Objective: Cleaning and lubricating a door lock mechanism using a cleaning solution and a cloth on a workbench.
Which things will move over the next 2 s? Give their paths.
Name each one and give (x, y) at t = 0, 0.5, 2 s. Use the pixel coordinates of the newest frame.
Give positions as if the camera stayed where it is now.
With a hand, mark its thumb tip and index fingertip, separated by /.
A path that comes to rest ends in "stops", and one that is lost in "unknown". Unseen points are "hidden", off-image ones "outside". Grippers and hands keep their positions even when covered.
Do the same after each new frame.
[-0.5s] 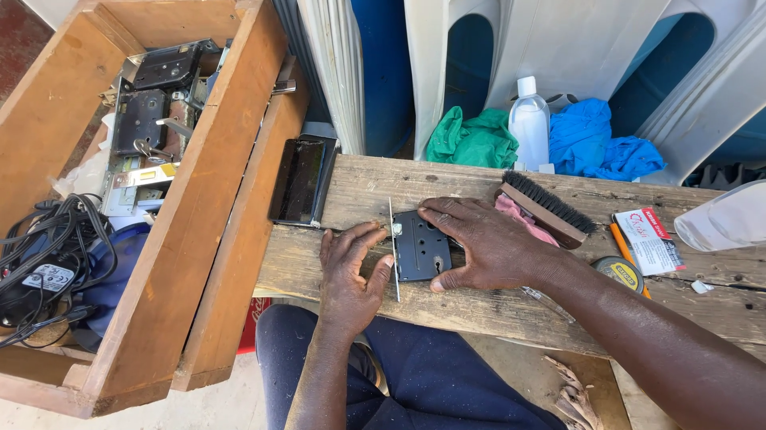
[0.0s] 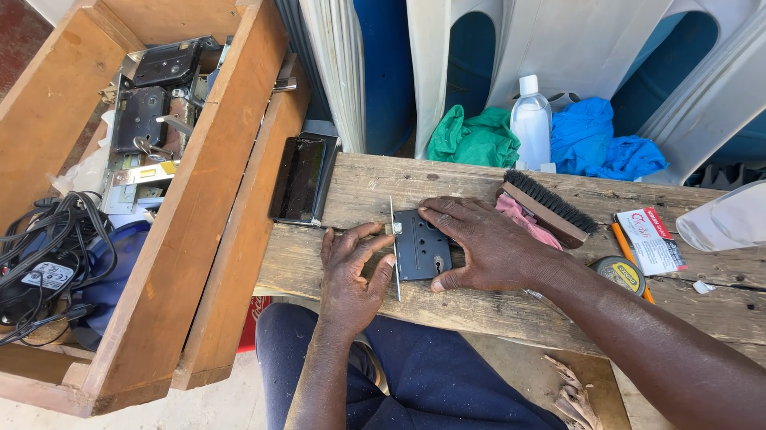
left hand: (391, 252)/(395, 236) (391, 254)/(398, 241) (399, 258)/(402, 249)

